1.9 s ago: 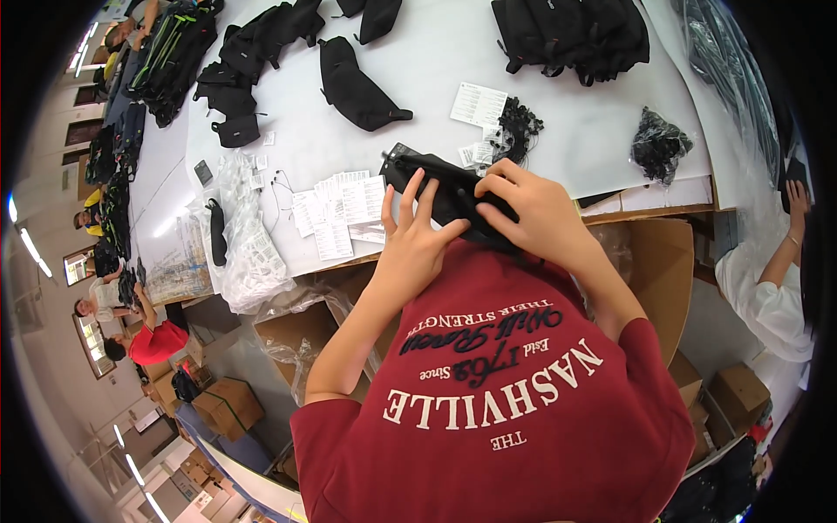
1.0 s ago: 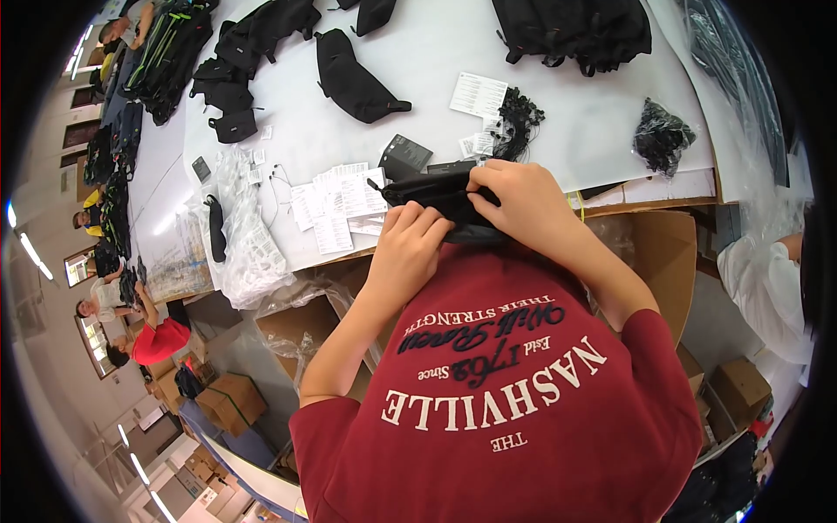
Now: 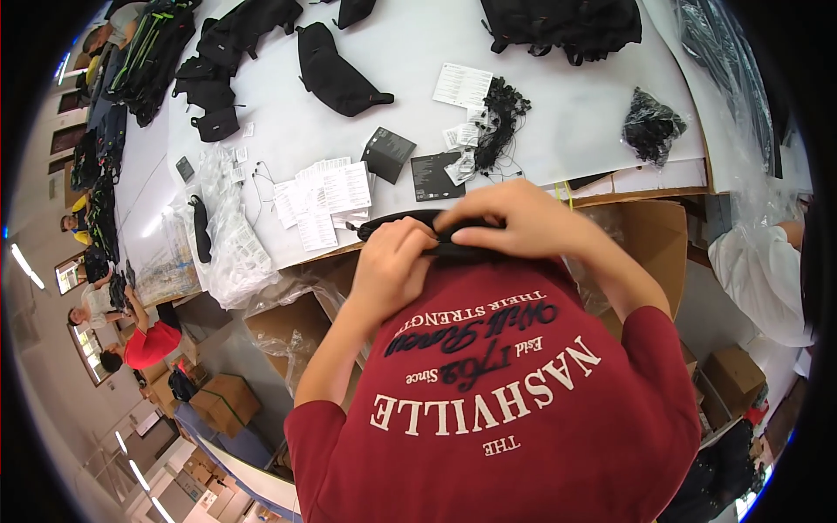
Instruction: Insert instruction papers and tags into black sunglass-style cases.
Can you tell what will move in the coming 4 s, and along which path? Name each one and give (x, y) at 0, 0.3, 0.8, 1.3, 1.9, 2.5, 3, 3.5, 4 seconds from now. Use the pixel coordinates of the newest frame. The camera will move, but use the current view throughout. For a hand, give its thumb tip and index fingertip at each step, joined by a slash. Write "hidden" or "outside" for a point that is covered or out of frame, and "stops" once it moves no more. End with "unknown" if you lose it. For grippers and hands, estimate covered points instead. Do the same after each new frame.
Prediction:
black zip case: (432, 229) (452, 219) (429, 205) (443, 203) (447, 195) (475, 192) (502, 173) (506, 162) (416, 140)
black hang tag with white paper: hidden hidden (528, 135) (523, 96) (487, 77) hidden hidden hidden hidden
small white sachet: hidden hidden hidden hidden (454, 137) (454, 137) (458, 119) (449, 124) hidden
left hand: (424, 251)/(427, 244) (426, 250)/(416, 229) (413, 245)/(405, 221) (427, 243)/(418, 231) (434, 234)/(425, 223) (459, 201)/(454, 193) (456, 133)/(458, 126) (459, 130)/(453, 122) (408, 160)/(427, 134)
right hand: (470, 241)/(448, 227) (505, 227)/(486, 192) (526, 143)/(517, 143) (525, 78)/(517, 91) (494, 71)/(504, 96) (488, 202)/(497, 190) (533, 196)/(540, 186) (530, 180)/(543, 178) (469, 172)/(468, 154)

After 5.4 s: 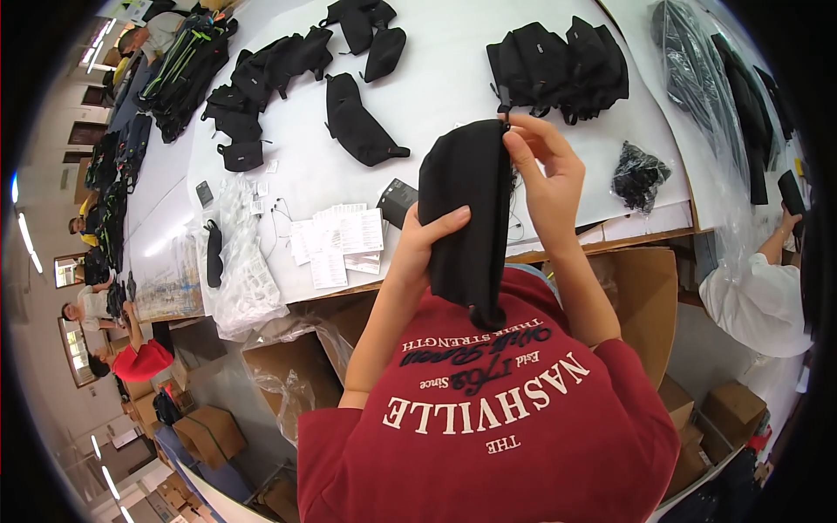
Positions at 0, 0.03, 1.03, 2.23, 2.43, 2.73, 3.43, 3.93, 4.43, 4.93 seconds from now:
black zip case: (467, 216) (468, 216) (407, 174) (476, 192) (539, 53) (547, 62) stops
black hang tag with white paper: (361, 230) (361, 230) (361, 230) (361, 230) (361, 230) (361, 230) (358, 234) (359, 233) (430, 206) (455, 209)
thin black tag string: hidden hidden hidden hidden hidden hidden (544, 213) (547, 209) (491, 212) (481, 208)
left hand: (464, 209)/(468, 195) (466, 210)/(469, 196) (389, 162)/(408, 157) (417, 211)/(420, 187) (393, 204)/(389, 190) (393, 227)/(388, 217) (348, 251)/(332, 248) (349, 248)/(334, 250) (446, 224)/(424, 199) (458, 231)/(458, 207)
right hand: (502, 139)/(496, 132) (505, 136)/(502, 128) (460, 255)/(461, 248) (515, 178)/(512, 159) (571, 72)/(582, 58) (542, 147)/(544, 132) (561, 207)/(565, 207) (555, 193)/(562, 188) (486, 216)/(491, 213) (482, 215)/(488, 207)

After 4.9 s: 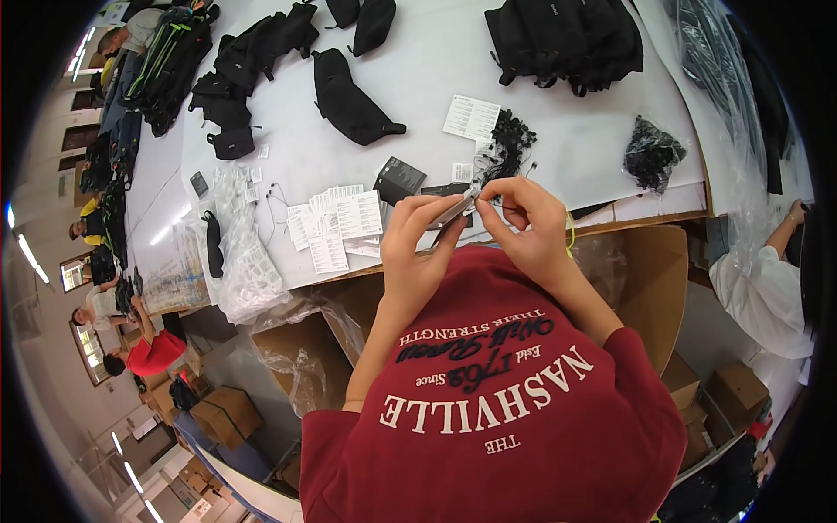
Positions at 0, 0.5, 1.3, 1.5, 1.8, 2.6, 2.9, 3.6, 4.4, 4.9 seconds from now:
black zip case: (357, 114) (357, 114) (357, 114) (357, 114) (357, 114) (360, 123) (438, 196) (429, 227) (445, 244) (447, 241)
black hang tag with white paper: (449, 212) (459, 215) (466, 248) (467, 243) (478, 234) (518, 160) hidden hidden (458, 267) (459, 267)
thin black tag string: (481, 197) (484, 198) (474, 216) (476, 209) (470, 195) (507, 177) (452, 208) (451, 236) (463, 242) (463, 241)
left hand: (458, 222)/(456, 197) (456, 227)/(458, 204) (465, 219)/(471, 218) (468, 208)/(472, 208) (454, 187)/(458, 188) (391, 160)/(391, 150) (425, 222)/(431, 208) (438, 234)/(440, 229) (454, 249)/(452, 247) (455, 251)/(454, 250)
right hand: (483, 204)/(489, 197) (484, 206)/(490, 201) (481, 223)/(483, 218) (481, 221)/(484, 213) (481, 203)/(485, 210) (506, 177)/(507, 182) (459, 208)/(463, 206) (458, 240)/(458, 234) (470, 234)/(464, 226) (467, 236)/(466, 222)

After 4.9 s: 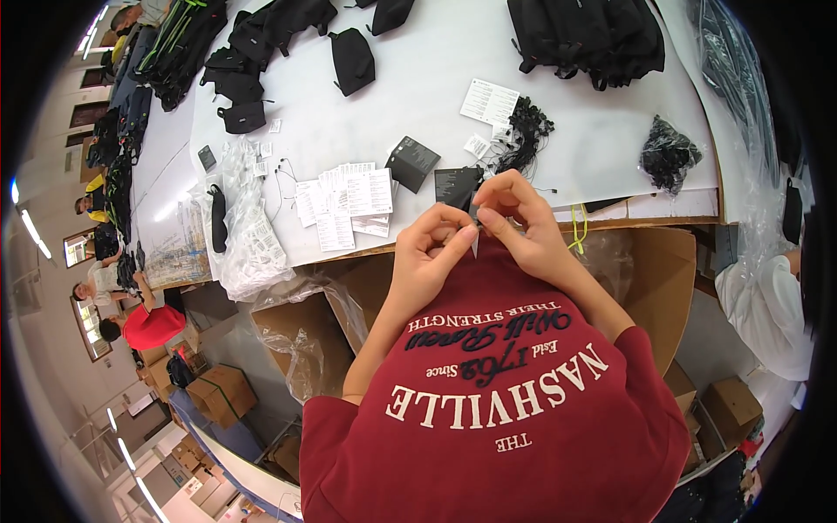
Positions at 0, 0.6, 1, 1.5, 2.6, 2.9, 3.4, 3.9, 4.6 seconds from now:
black zip case: (464, 216) (460, 220) (457, 234) (455, 232) (428, 203) (455, 232) (458, 236) (459, 237) (507, 217)
black hang tag with white paper: (476, 243) (488, 234) (532, 224) (510, 182) (563, 184) (587, 119) (503, 138) (496, 146) hidden
thin black tag string: (477, 221) (490, 206) (524, 210) (548, 192) (521, 173) (546, 159) (516, 173) hidden hidden
left hand: (469, 230)/(468, 230) (474, 196)/(477, 184) (450, 220)/(449, 212) (426, 240)/(418, 226) (406, 208)/(394, 207) (433, 246)/(427, 236) (441, 260)/(436, 249) (443, 256)/(438, 244) (492, 205)/(489, 190)
right hand: (482, 215)/(482, 201) (497, 207)/(492, 186) (547, 175)/(544, 154) (586, 166)/(569, 148) (561, 202)/(555, 170) (589, 125)/(577, 123) (514, 134)/(511, 154) (511, 143)/(509, 167) (516, 202)/(530, 201)

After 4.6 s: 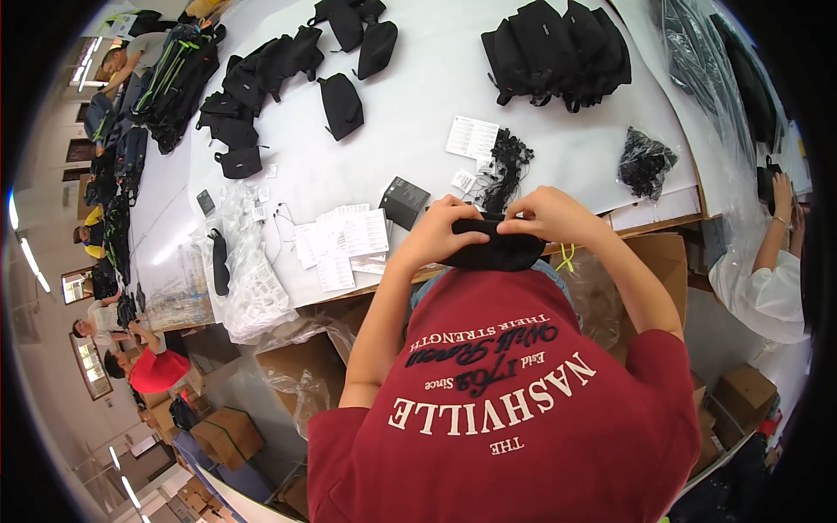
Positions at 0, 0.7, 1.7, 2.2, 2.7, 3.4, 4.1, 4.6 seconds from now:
black zip case: (494, 246) (480, 236) (435, 199) (458, 206) (394, 189) (471, 238) (585, 34) (581, 36)
small white sachet: (463, 180) (434, 143) hidden hidden hidden hidden hidden hidden
left hand: (480, 236)/(477, 222) (439, 149)/(435, 149) (443, 209)/(439, 188) (466, 209)/(466, 195) (383, 190)/(388, 178) (422, 237)/(425, 212) (380, 239)/(341, 230) (350, 240)/(341, 244)
right hand: (502, 231)/(515, 228) (513, 264)/(527, 257) (492, 190)/(479, 188) (493, 175)/(504, 166) (482, 235)/(478, 207) (510, 222)/(489, 199) (590, 49)/(590, 23) (540, 219)/(545, 211)

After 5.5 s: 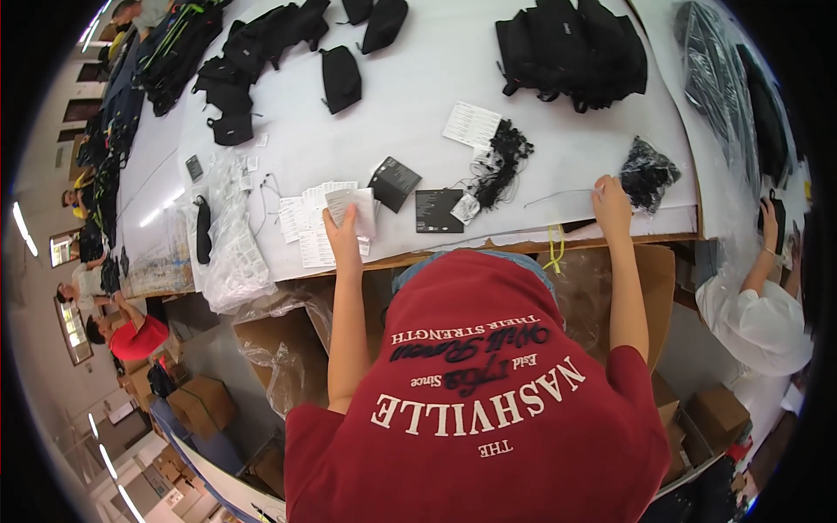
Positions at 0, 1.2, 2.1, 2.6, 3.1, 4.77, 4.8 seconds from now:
black hang tag with white paper: (351, 211) (441, 212) (389, 241) (352, 190) (381, 160) (469, 206) (471, 207)
thin black tag string: (562, 195) (470, 196) (422, 213) (387, 191) (421, 163) (492, 206) (493, 207)
black zip case: (229, 99) (229, 99) (229, 99) (229, 99) (255, 104) (451, 132) (454, 132)
black zip case: (233, 129) (233, 129) (233, 129) (233, 129) (233, 129) (374, 115) (375, 117)
left hand: (350, 202)/(342, 200) (452, 214)/(450, 200) (379, 203)/(391, 213) (337, 158)/(340, 160) (249, 89)/(234, 119) (434, 148)/(414, 134) (434, 156)/(414, 134)
right hand: (593, 193)/(596, 189) (473, 209)/(477, 204) (411, 213)/(416, 204) (366, 183)/(375, 188) (402, 155)/(405, 160) (485, 207)/(489, 214) (488, 207)/(492, 214)

